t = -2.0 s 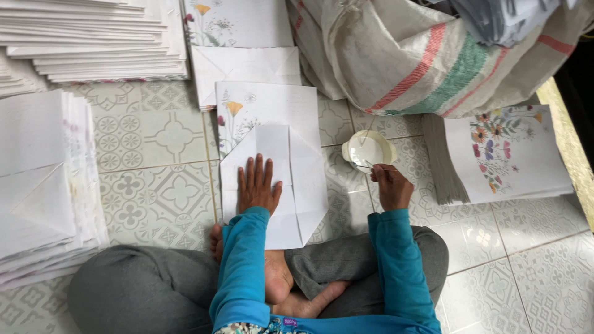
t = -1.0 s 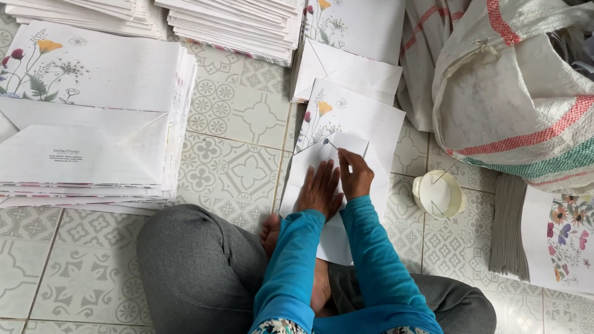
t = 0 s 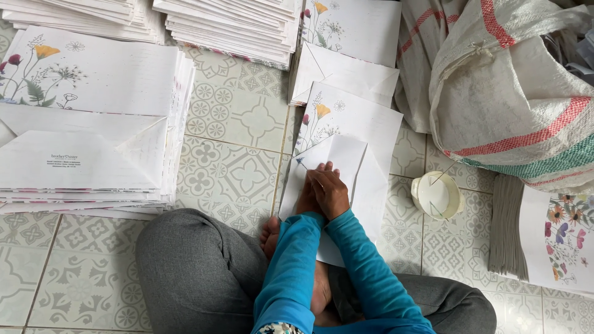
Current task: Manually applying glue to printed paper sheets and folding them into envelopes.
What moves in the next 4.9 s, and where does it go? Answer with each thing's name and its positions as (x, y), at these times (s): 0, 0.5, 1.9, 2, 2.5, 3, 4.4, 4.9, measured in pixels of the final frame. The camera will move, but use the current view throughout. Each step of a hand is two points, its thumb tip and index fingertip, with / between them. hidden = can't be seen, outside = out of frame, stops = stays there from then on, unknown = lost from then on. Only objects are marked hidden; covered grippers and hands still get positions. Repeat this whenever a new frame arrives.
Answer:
thin blue-tipped glue brush: (310, 172) (335, 156) (399, 173) (397, 173) (390, 150) (401, 165) (416, 186) (464, 216)
left hand: (337, 198)/(335, 175) (340, 197)/(336, 175) (350, 200)/(365, 174) (353, 199)/(363, 179) (367, 196)/(366, 175) stops
right hand: (335, 162)/(331, 157) (339, 161)/(335, 156) (403, 179)/(404, 172) (401, 177)/(400, 171) (397, 148)/(394, 153) (408, 163)/(404, 165) (424, 187)/(420, 184) (470, 220)/(468, 214)

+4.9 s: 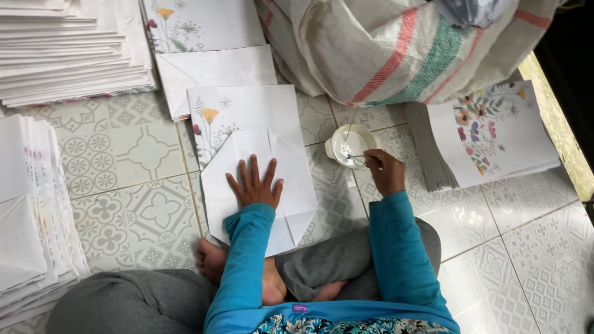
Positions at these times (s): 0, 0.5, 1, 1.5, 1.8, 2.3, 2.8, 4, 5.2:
thin blue-tipped glue brush: (364, 156) (368, 163) (370, 165) (367, 168) (323, 213) (323, 210) (319, 215) (318, 218) (237, 236)
left hand: (280, 181)/(273, 161) (274, 192)/(271, 170) (290, 216)/(282, 191) (289, 219)/(279, 190) (290, 220)/(279, 189) (289, 220)/(279, 189) (290, 219)/(280, 190) (290, 220)/(280, 190) (224, 227)/(227, 203)
right hand: (369, 157)/(366, 153) (372, 166)/(370, 162) (367, 175)/(365, 171) (365, 177)/(362, 178) (323, 207)/(328, 211) (324, 210)/(322, 207) (319, 215)/(320, 215) (320, 215)/(319, 214) (243, 234)/(241, 232)

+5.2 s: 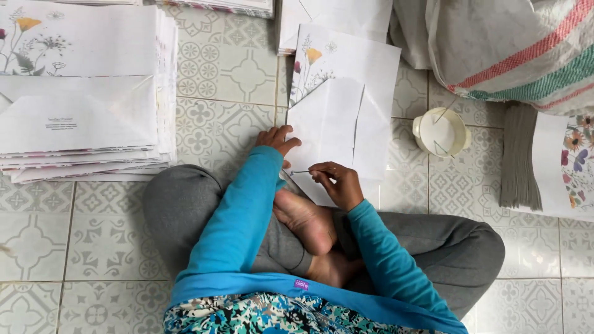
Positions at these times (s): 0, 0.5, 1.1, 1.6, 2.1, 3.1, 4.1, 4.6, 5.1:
thin blue-tipped glue brush: (308, 172) (317, 185) (312, 183) (322, 186) (328, 191) (340, 196) (345, 195) (341, 200) (364, 200)
right hand: (314, 172)/(313, 170) (326, 183)/(320, 181) (321, 185)/(314, 185) (322, 184)/(317, 184) (330, 190)/(327, 189) (336, 197)/(330, 196) (358, 199)/(356, 195) (354, 200)/(348, 199) (378, 200)/(371, 199)

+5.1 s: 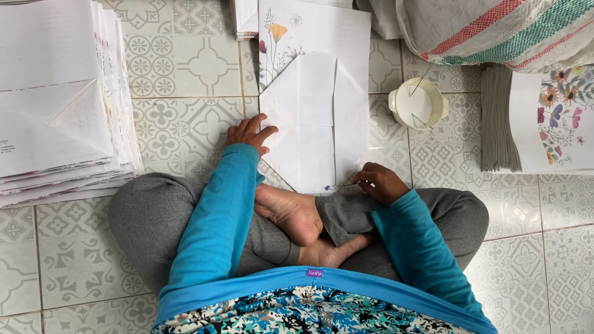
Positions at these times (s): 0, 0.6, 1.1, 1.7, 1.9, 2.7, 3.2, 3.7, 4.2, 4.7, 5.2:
white floral-print paper envelope: (314, 95) (314, 95) (314, 95) (314, 95) (314, 95) (315, 101) (313, 100) (314, 94) (318, 95) (316, 92) (322, 80)
thin blue-tipped glue brush: (347, 185) (335, 182) (334, 179) (418, 127) (419, 128) (417, 134) stops
left hand: (266, 147)/(274, 130) (265, 146)/(272, 128) (265, 145)/(272, 127) (264, 143)/(270, 128) (263, 125)/(268, 119) (283, 111)/(273, 98) (290, 116)/(290, 106) (289, 121)/(299, 102) (278, 125)/(310, 114) (291, 116)/(305, 113) (294, 132)/(308, 107)
right hand: (361, 183)/(355, 183) (349, 179)/(345, 180) (347, 176)/(345, 179) (427, 137)/(427, 131) (427, 135)/(430, 128) (356, 119)/(349, 93) (325, 126)/(313, 105) (348, 153)/(336, 125) (341, 173)/(347, 128) (334, 165)/(345, 119) (309, 140)/(311, 115)

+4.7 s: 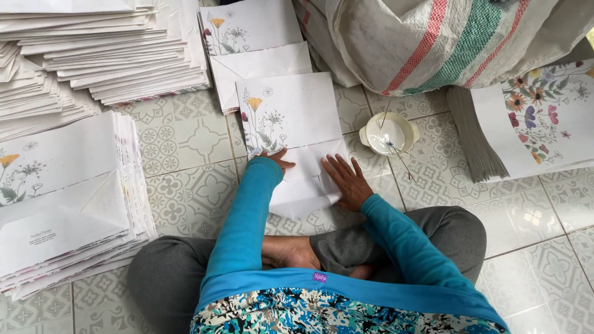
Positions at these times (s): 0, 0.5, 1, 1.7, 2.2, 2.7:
white floral-print paper envelope: (293, 144) (295, 133) (297, 131) (297, 131) (297, 131) (292, 145)
left hand: (283, 168)/(296, 163) (287, 181)/(294, 157) (283, 193)/(280, 173) (278, 197)/(267, 196) (288, 184)/(283, 165) (275, 191)/(250, 176)
right hand: (327, 203)/(323, 161) (300, 185)/(296, 163) (289, 188)/(292, 161) (280, 192)/(290, 156) (298, 187)/(308, 158) (332, 184)/(355, 156)

